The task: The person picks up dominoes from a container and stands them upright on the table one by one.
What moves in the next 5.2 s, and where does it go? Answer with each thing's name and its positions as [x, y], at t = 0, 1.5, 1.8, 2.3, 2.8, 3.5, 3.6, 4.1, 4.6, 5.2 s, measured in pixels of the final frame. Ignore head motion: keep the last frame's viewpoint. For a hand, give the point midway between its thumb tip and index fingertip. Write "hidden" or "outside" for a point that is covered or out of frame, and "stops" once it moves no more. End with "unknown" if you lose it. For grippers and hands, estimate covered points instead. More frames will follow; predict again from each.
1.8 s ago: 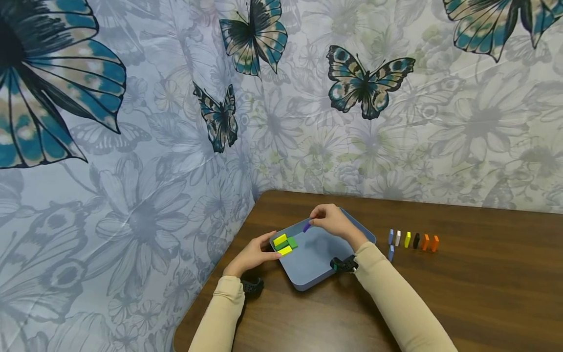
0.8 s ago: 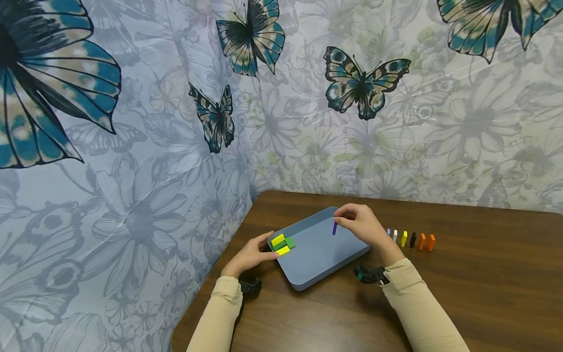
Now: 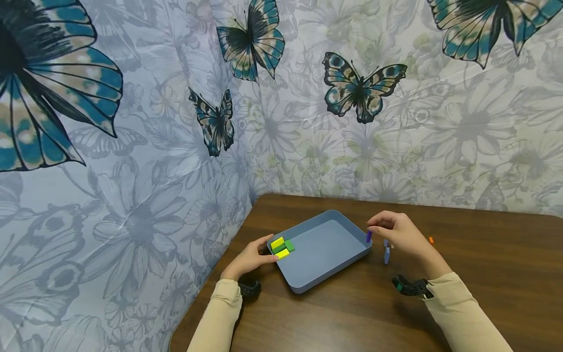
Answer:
purple domino: [369, 237] [396, 258] stops
right hand: [369, 229] [395, 256] [395, 255] [396, 254] [388, 241] [338, 218] [330, 218] [306, 227] [299, 238] [291, 246]

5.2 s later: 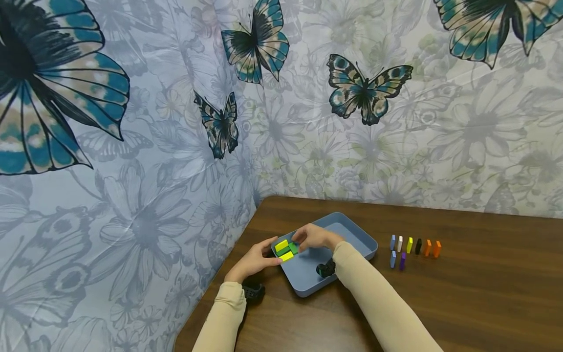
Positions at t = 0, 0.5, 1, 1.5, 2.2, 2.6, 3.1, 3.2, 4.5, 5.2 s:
green domino: [294, 248] [294, 249] [294, 250] [298, 252] [300, 256] [301, 255] [301, 252] [302, 249] [370, 228] [412, 237]
right hand: [294, 249] [294, 250] [294, 252] [296, 255] [304, 256] [305, 255] [305, 249] [305, 245] [374, 226] [414, 233]

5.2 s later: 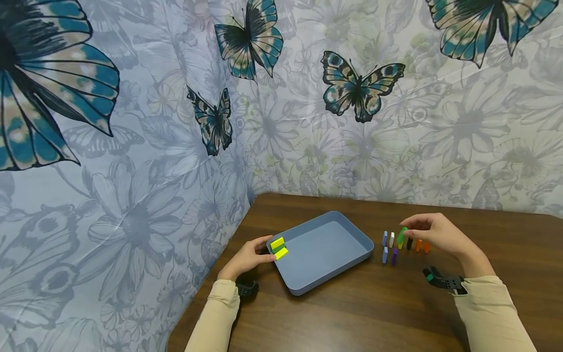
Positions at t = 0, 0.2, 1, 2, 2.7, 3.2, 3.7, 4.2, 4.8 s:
green domino: [402, 235] [407, 240] [406, 255] [403, 261] [405, 256] stops
right hand: [404, 230] [410, 236] [406, 254] [403, 258] [373, 237] [318, 220] [302, 226] [293, 233] [287, 243]

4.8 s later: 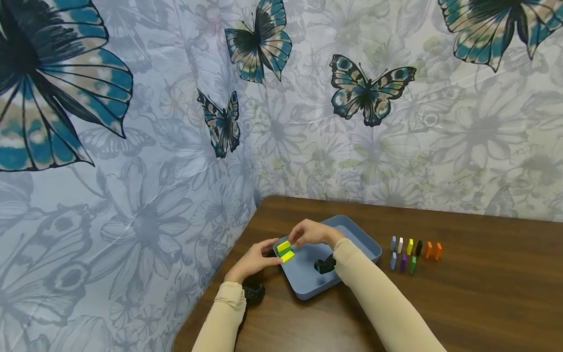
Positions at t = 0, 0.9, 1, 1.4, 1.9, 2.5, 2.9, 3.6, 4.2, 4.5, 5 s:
yellow domino: [288, 256] [287, 257] [287, 257] [288, 258] [287, 259] [292, 256] [293, 257] [295, 254] [305, 248] [317, 242] [344, 241]
right hand: [292, 247] [291, 255] [291, 255] [292, 258] [293, 261] [297, 259] [299, 258] [299, 253] [309, 247] [320, 241] [343, 237]

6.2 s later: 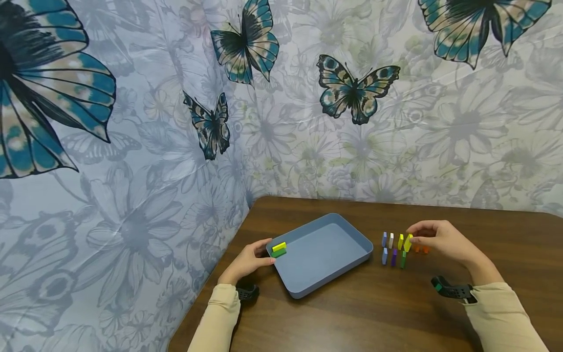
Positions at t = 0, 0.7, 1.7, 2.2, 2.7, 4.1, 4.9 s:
yellow domino: [408, 242] [414, 257] stops
right hand: [410, 238] [416, 254] [412, 260] [412, 247] [392, 240] [299, 234] [285, 243]

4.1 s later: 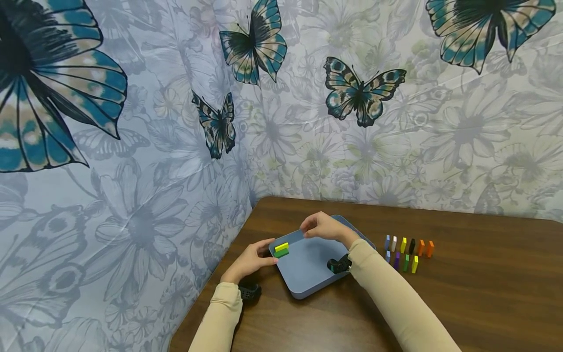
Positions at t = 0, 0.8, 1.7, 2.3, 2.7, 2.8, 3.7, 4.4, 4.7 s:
yellow domino: [281, 247] [281, 247] [281, 249] [282, 249] [283, 247] [284, 247] [295, 241] [299, 235] [305, 231]
right hand: [302, 235] [288, 244] [287, 250] [287, 250] [288, 248] [289, 247] [298, 241] [302, 233] [307, 230]

